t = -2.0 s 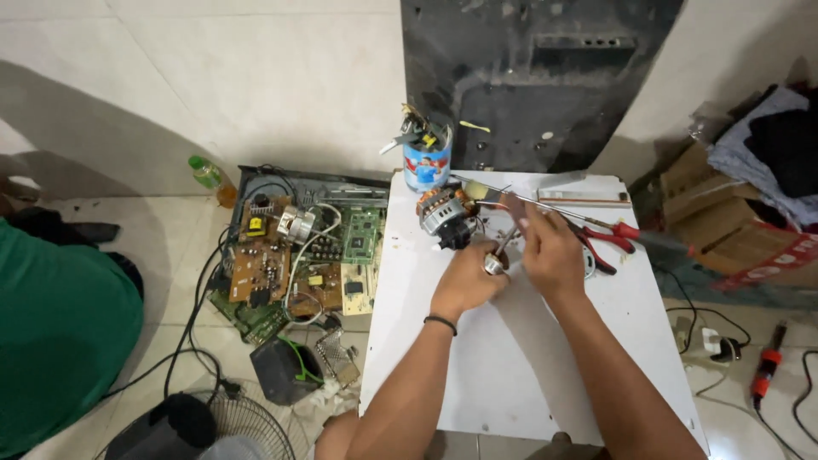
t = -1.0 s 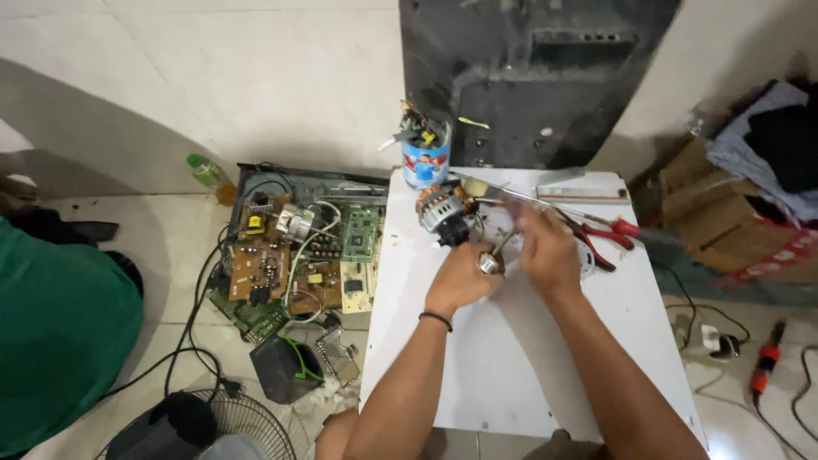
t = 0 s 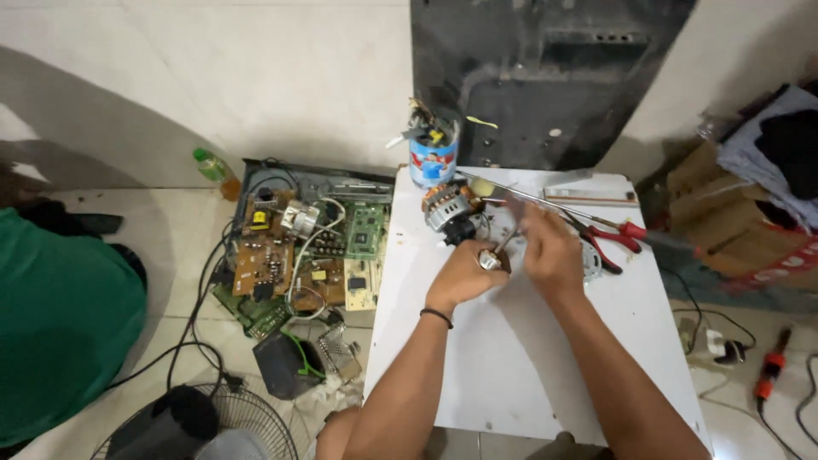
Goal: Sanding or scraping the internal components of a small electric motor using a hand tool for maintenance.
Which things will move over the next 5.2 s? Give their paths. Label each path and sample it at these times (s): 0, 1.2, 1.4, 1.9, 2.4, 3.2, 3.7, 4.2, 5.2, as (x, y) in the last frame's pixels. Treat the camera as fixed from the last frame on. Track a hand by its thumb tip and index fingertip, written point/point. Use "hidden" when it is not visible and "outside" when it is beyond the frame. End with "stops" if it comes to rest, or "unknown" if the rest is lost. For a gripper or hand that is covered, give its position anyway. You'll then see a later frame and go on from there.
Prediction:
brown folded sandpaper: (516, 208) (521, 204) (504, 227) (491, 234) (489, 241) (487, 235) (485, 240) (501, 231) (507, 215)
right hand: (527, 228)/(520, 217) (537, 220)/(530, 200) (518, 242)/(507, 229) (512, 252)/(500, 239) (505, 251)/(494, 232) (503, 254)/(497, 234) (503, 252)/(491, 235) (518, 247)/(506, 227) (521, 241)/(516, 219)

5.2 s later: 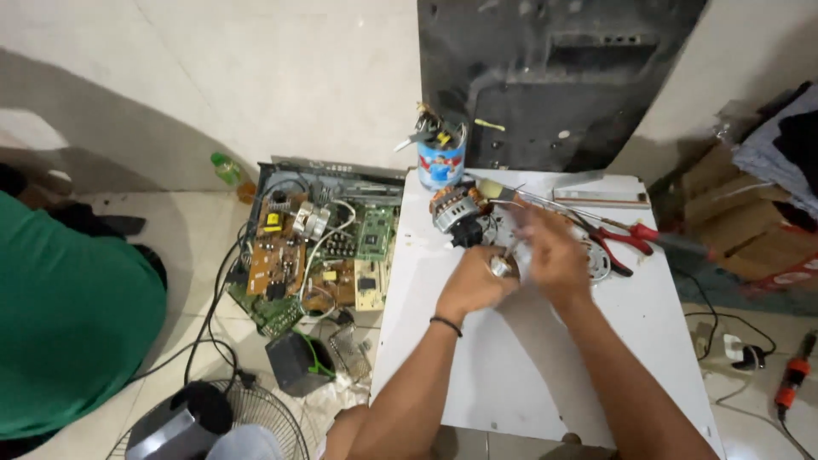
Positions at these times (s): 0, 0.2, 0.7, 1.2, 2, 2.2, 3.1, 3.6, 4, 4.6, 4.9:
brown folded sandpaper: (518, 215) (531, 203) (528, 200) (524, 209) (514, 212) (494, 234) (532, 203) (531, 201) (499, 240) (516, 211) (528, 205)
right hand: (532, 241)/(527, 219) (547, 217)/(541, 201) (541, 218)/(530, 214) (538, 229)/(525, 228) (535, 240)/(524, 229) (513, 257)/(502, 247) (549, 221)/(540, 201) (550, 218)/(542, 201) (521, 255)/(510, 232) (533, 231)/(524, 217) (547, 223)/(537, 202)

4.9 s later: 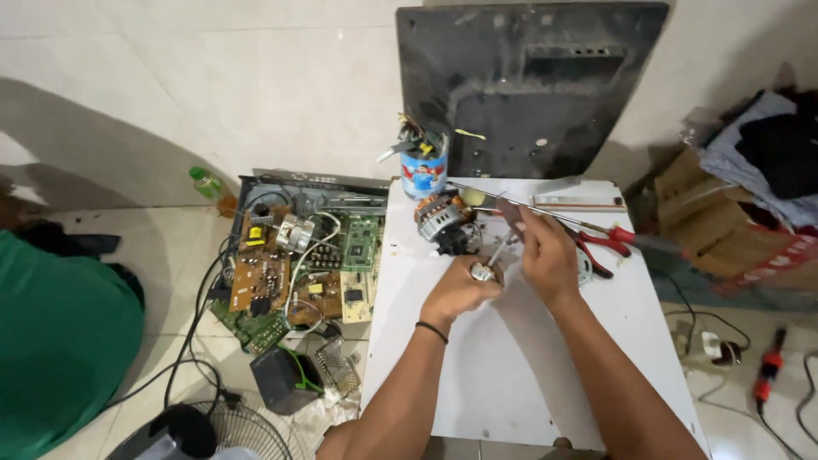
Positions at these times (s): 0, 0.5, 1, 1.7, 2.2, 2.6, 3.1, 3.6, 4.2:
silver motor rotor with shaft: (482, 272) (482, 272) (480, 271) (480, 268) (497, 271) (501, 262) (496, 261) (505, 238) (458, 219)
brown folded sandpaper: (510, 213) (510, 213) (505, 213) (532, 222) (553, 224) (561, 223) (556, 228) (582, 213) (556, 217)
small yellow washer: hidden hidden hidden (484, 265) (500, 266) (506, 258) (501, 257) (499, 240) (450, 216)
left hand: (501, 296)/(493, 287) (503, 295)/(495, 288) (497, 293)/(490, 287) (501, 292)/(502, 280) (509, 279)/(513, 271) (518, 274)/(513, 250) (511, 271)/(502, 248) (518, 260)/(496, 224) (462, 221)/(462, 216)
right hand: (529, 231)/(518, 210) (528, 231)/(516, 211) (523, 229)/(515, 215) (541, 226)/(540, 216) (524, 231)/(536, 244) (537, 222)/(548, 245) (515, 246)/(534, 249) (543, 213)/(553, 234) (531, 217)/(539, 244)

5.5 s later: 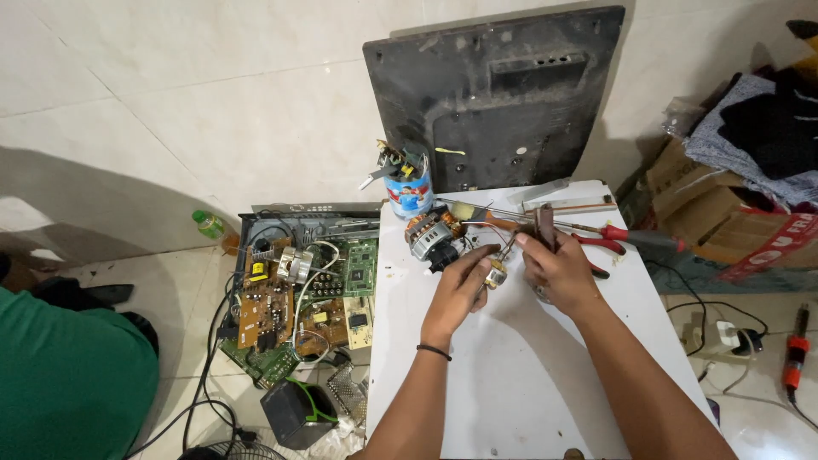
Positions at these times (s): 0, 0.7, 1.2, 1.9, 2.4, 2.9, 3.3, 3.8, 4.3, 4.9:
silver motor rotor with shaft: (495, 275) (474, 264) (487, 277) (491, 279) (494, 284) (492, 283) (484, 276) (461, 264) (480, 271) (483, 276)
brown folded sandpaper: (544, 226) (511, 258) (518, 251) (516, 255) (514, 255) (527, 253) (550, 233) (504, 269) (492, 248) (501, 253)
small yellow washer: (497, 266) (474, 255) (489, 267) hidden hidden (500, 264) (523, 235) (482, 298) stops
left hand: (482, 263)/(497, 250) (457, 252)/(480, 247) (471, 257)/(485, 240) (474, 259)/(490, 246) (482, 264)/(494, 250) (480, 263)/(495, 252) (468, 256)/(489, 248) (438, 248)/(464, 239) (465, 249)/(485, 263) (473, 259)/(487, 266)
right hand: (516, 234)/(536, 256) (507, 278)/(510, 279) (495, 267)/(526, 277) (493, 268)/(518, 280) (498, 276)/(513, 279) (500, 274)/(519, 273) (517, 252)/(536, 258) (496, 305)/(502, 284) (498, 260)/(498, 243) (492, 260)/(499, 253)

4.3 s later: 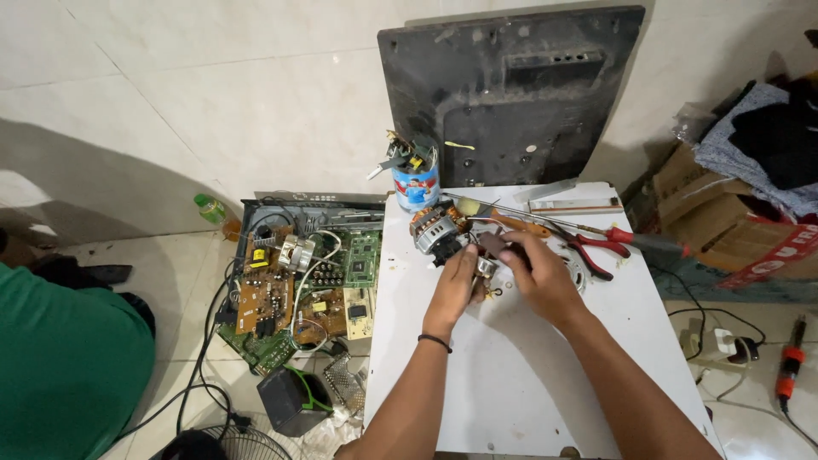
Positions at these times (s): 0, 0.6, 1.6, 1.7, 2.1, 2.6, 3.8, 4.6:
brown folded sandpaper: (497, 244) (506, 250) (504, 239) (494, 255) (504, 257) (500, 259) (519, 238) (512, 243)
left hand: (471, 244)/(490, 259) (478, 254)/(492, 262) (484, 264)/(487, 255) (482, 265)/(496, 260) (484, 262)/(496, 273) (476, 264)/(491, 268) (472, 244)/(490, 251) (476, 250)/(493, 260)
right hand: (503, 256)/(504, 239) (496, 256)/(504, 250) (499, 247)/(506, 248) (496, 260)/(502, 260) (496, 261)/(500, 258) (494, 267)/(499, 263) (517, 244)/(523, 241) (507, 249)/(507, 238)

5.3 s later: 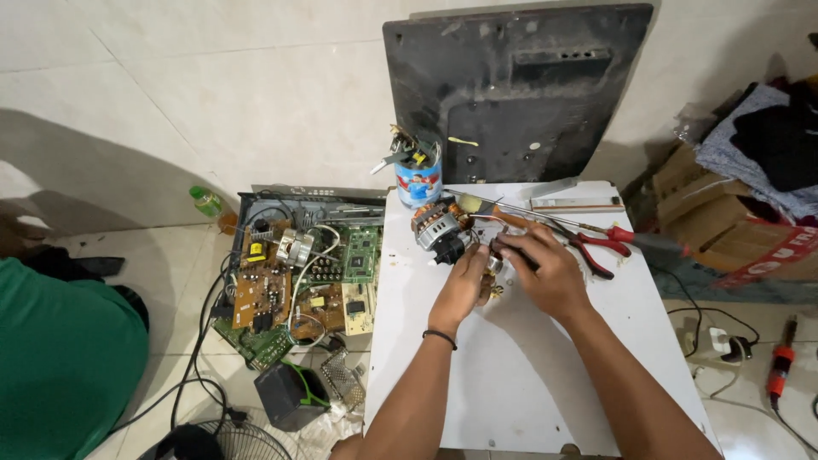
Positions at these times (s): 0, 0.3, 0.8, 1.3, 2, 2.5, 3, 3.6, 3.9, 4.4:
brown folded sandpaper: (514, 252) (514, 256) (511, 252) (513, 247) (506, 243) (511, 232) (505, 241) (507, 242) (508, 232) (504, 241)
right hand: (503, 252)/(501, 240) (498, 256)/(497, 248) (503, 256)/(500, 251) (510, 252)/(511, 248) (510, 251)/(505, 246) (516, 246)/(506, 232) (515, 252)/(501, 235) (517, 253)/(504, 242) (516, 238)/(505, 227) (515, 254)/(498, 240)

